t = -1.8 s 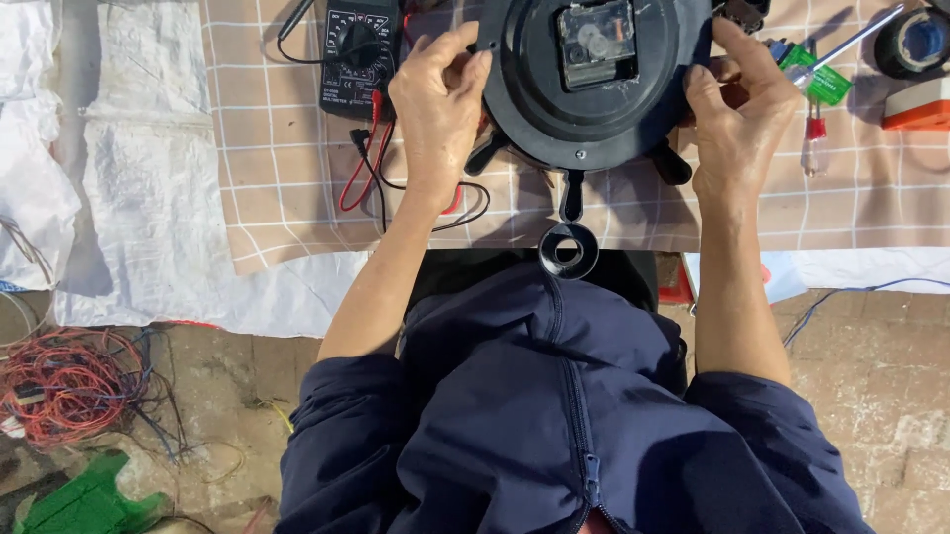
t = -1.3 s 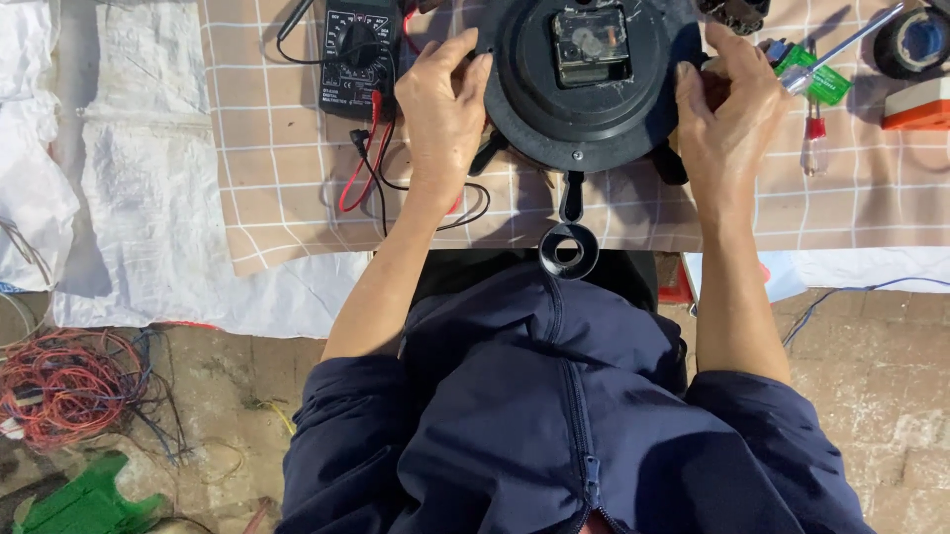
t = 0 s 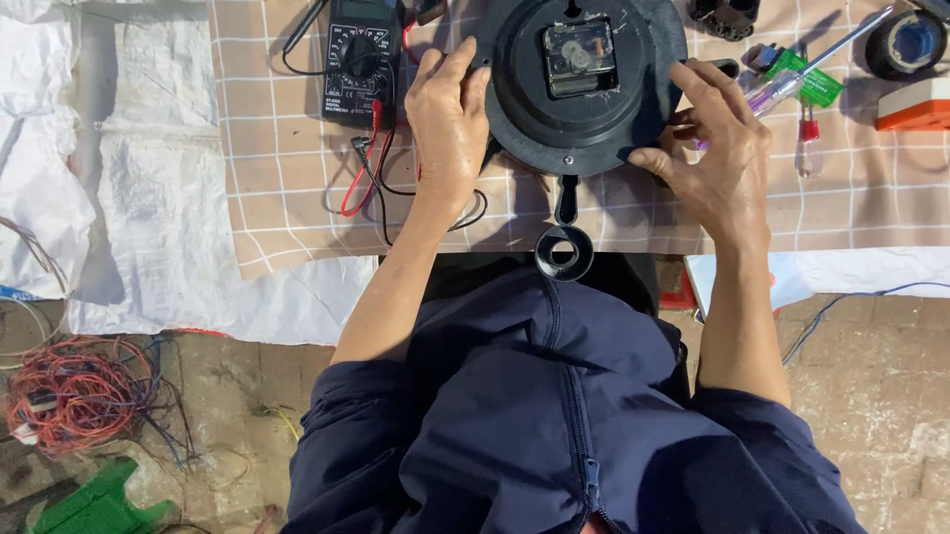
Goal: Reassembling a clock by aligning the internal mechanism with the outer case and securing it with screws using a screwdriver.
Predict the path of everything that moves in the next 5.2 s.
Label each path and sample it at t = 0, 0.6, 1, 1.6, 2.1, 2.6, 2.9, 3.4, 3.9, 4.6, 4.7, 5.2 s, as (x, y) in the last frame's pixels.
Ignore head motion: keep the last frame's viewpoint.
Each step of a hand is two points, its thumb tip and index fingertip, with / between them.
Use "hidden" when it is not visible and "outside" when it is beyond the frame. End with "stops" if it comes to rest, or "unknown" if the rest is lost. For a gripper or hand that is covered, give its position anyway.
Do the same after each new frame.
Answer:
round black clock back plate with mechanism: (579, 58) (581, 55) (580, 52) (582, 47) (583, 48) (583, 45) (583, 45) (590, 38) (590, 37) (600, 31) (602, 34) (591, 48)
screwdriver with clear purple handle: (791, 80) (791, 80) (791, 80) (791, 80) (791, 80) (791, 80) (791, 80) (791, 80) (791, 80) (791, 80) (791, 80) (769, 124)
left hand: (481, 73)/(472, 43) (484, 71)/(475, 39) (485, 76)/(473, 26) (486, 74)/(486, 17) (489, 72)/(488, 16) (489, 73)/(490, 10) (491, 75)/(481, 13) (521, 64)/(566, 16) (595, 97)/(626, 23) (606, 114)/(630, 34) (606, 116)/(629, 34) (592, 117)/(618, 41)
right hand: (632, 151)/(673, 69) (623, 156)/(677, 62) (624, 154)/(671, 68) (619, 144)/(672, 49) (622, 150)/(672, 64) (613, 147)/(670, 66) (614, 146)/(668, 65) (618, 148)/(668, 68) (618, 152)/(666, 74) (672, 137)/(711, 78) (753, 127)/(761, 80) (776, 123)/(779, 103)

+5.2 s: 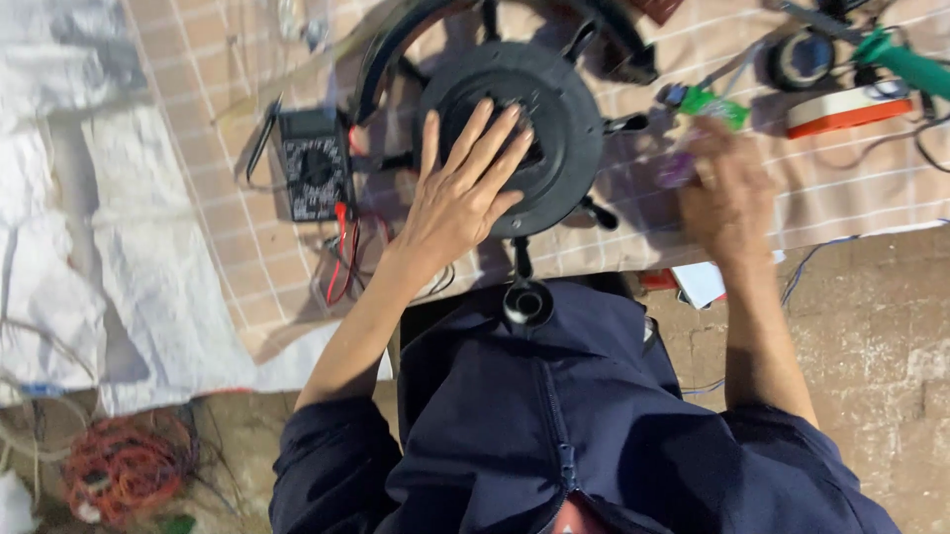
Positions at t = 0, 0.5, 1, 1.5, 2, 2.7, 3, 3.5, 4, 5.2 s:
round black clock back plate with mechanism: (509, 139) (504, 157) (496, 157) (490, 165) (488, 166) (485, 166) (490, 164) (488, 166) (488, 165) (490, 154)
screwdriver with clear purple handle: (686, 160) (793, 171) (588, 252) (565, 245) (559, 236) (557, 234) (556, 232) (540, 237) (539, 222) (529, 236)
left hand: (524, 192)/(529, 134) (528, 193)/(521, 142) (519, 206)/(522, 136) (512, 211)/(517, 137) (512, 211)/(517, 138) (511, 209)/(515, 140) (518, 197)/(514, 142) (513, 192)/(511, 145) (520, 192)/(513, 142) (522, 187)/(515, 143)
right hand: (689, 162)/(687, 149) (851, 193)/(821, 145) (605, 266)/(648, 253) (576, 258)/(603, 244) (560, 250)/(583, 228) (555, 257)/(578, 229) (550, 261)/(570, 226) (548, 274)/(533, 228) (497, 245)/(533, 213) (500, 301)/(489, 250)

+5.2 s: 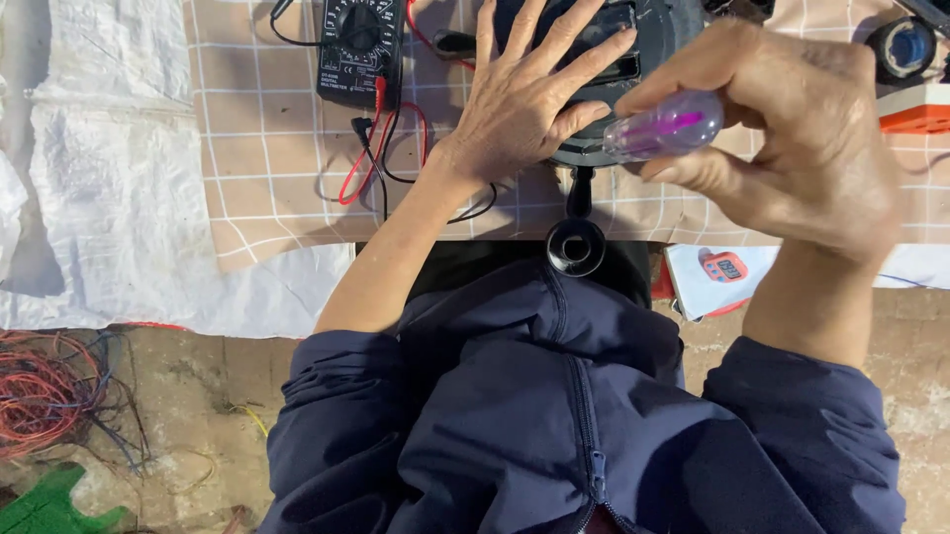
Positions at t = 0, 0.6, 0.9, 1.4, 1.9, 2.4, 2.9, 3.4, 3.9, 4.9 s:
round black clock back plate with mechanism: (597, 42) (608, 54) (626, 46) (638, 45) (643, 39) (628, 38) (626, 30) (632, 19) (609, 32) (629, 38)
screwdriver with clear purple handle: (641, 133) (897, 91) (915, 93) (829, 92) stops
left hand: (607, 105)/(630, 34) (613, 105)/(631, 39) (621, 129)/(645, 34) (628, 128)/outside (648, 74)/outside outside outside/(494, 13) outside/(487, 21) outside/(464, 25) outside/(493, 19)
right hand: (637, 172)/(635, 102) outside outside (883, 102)/(926, 97) (864, 134)/(875, 115) (706, 113)/(732, 67) (698, 93)/(731, 50) (717, 111)/(750, 45) (650, 154)/(714, 77) (709, 79)/(737, 41)

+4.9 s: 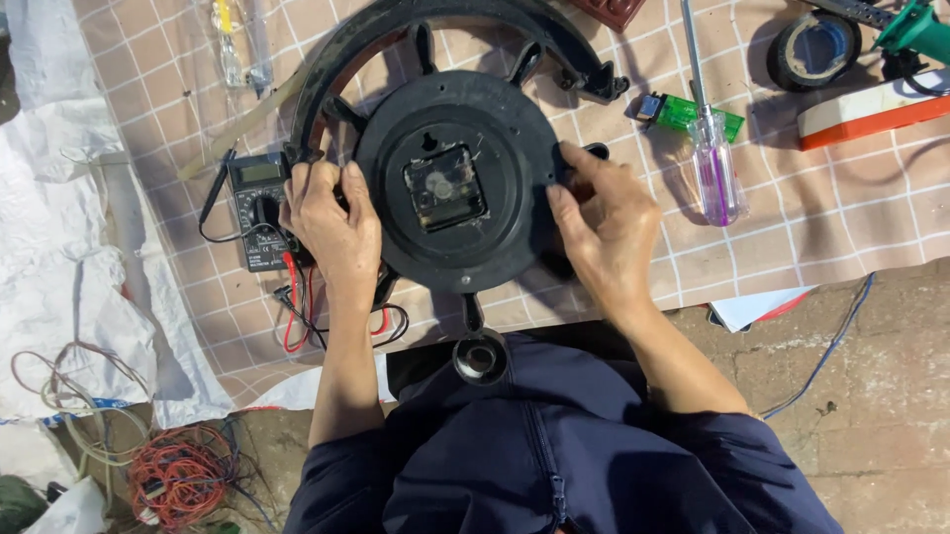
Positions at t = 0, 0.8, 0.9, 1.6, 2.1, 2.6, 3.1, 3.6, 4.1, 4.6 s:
screwdriver with clear purple handle: (710, 145) (710, 145) (710, 145) (710, 145) (710, 145) (710, 145) (710, 145) (700, 157) (776, 146) (761, 140)
left hand: (346, 166)/(346, 191) (340, 163)/(343, 185) (340, 163)/(342, 184) (348, 159)/(346, 176) (405, 140)/(392, 121) (515, 150)/(515, 96) (510, 148)/(518, 93) (511, 151)/(509, 88) stops
right hand: (549, 188)/(560, 149) (537, 179)/(544, 136) (545, 182)/(550, 146) (536, 199)/(549, 149) (530, 223)/(551, 159) (531, 220)/(555, 155) (781, 181)/(786, 167) (703, 209)/(739, 171) (785, 203)/(809, 181) (786, 175)/(835, 154)

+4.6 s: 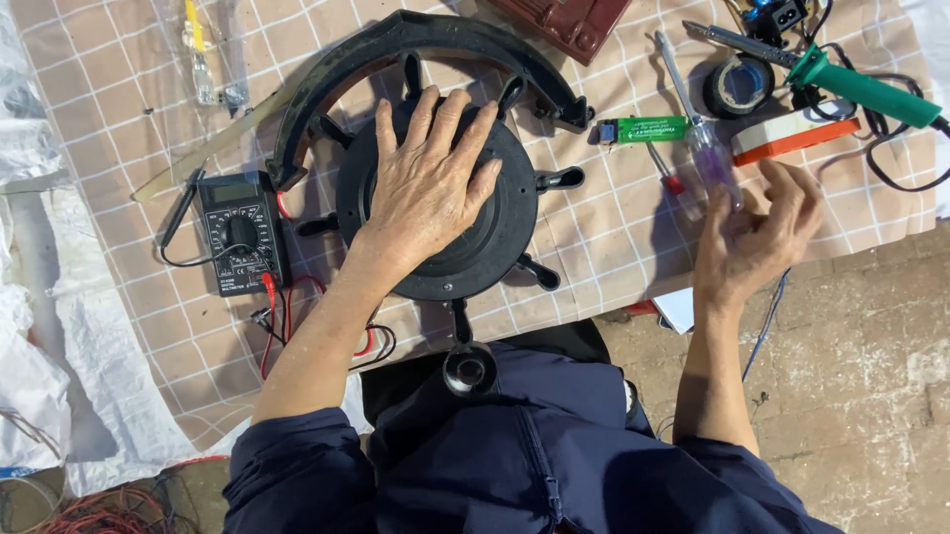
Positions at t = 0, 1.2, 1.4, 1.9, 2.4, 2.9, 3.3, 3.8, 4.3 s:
round black clock back plate with mechanism: (436, 200) (437, 199) (435, 196) (433, 196) (431, 192) (431, 192) (431, 193) (394, 178) (378, 169)
black ship-wheel and anchor clock case: (436, 200) (436, 200) (436, 200) (436, 200) (436, 200) (433, 194) (435, 194) (402, 179) (387, 170)
left hand: (494, 161)/(491, 109) (491, 163)/(483, 111) (490, 161)/(482, 108) (481, 160)/(471, 89) (275, 220)/(269, 207) (398, 315)/(354, 265) (390, 302)/(367, 282) (322, 294)/(313, 275) (297, 290)/(290, 271)
right hand: (728, 179)/(764, 161) (542, 473)/(547, 511) (544, 437)/(528, 495) (666, 316)/(628, 304) (637, 197)/(624, 181) (578, 191)/(576, 158) (567, 174)/(559, 154) (563, 178)/(557, 162) (555, 175)/(550, 157)

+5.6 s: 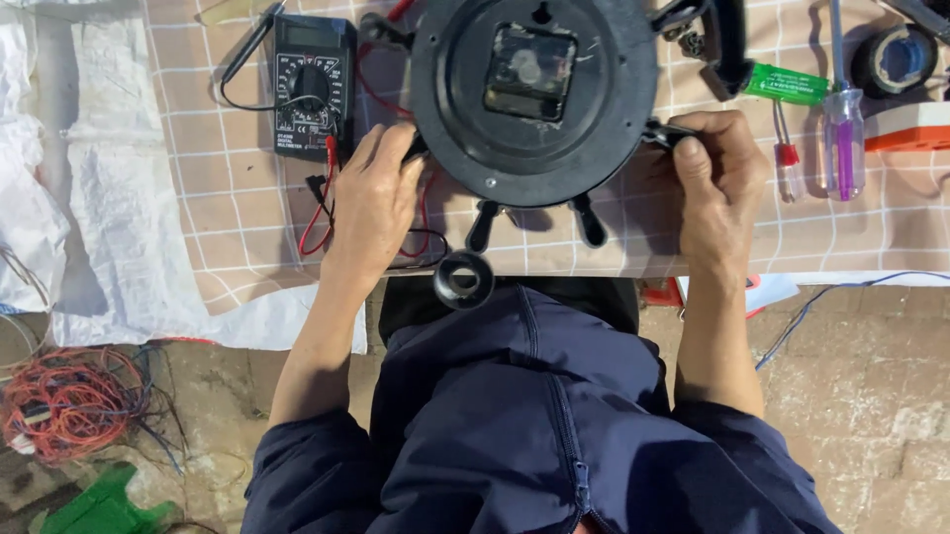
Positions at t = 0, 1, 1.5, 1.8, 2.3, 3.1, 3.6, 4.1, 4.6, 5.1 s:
thin clock hands: (512, 217) (512, 217) (540, 235) (557, 246) (586, 266) outside outside outside hidden hidden
left hand: (417, 157)/(419, 129) (409, 139)/(413, 117) (414, 150)/(416, 125) (416, 150)/(417, 124) (418, 151)/(417, 124) (414, 148)/(413, 110) (400, 144)/(410, 114) (417, 153)/(402, 92) (506, 115)/(479, 22) (520, 107)/(518, 10)
right hand: (685, 129)/(674, 127) (681, 136)/(689, 122) (526, 233)/(518, 229) (534, 225)/(527, 218) (636, 257)/(614, 251) (824, 42)/(822, 25) (844, 11)/(821, 14) (850, 5)/(816, 20) (737, 26)/(732, 30) (746, 20)/(734, 43)

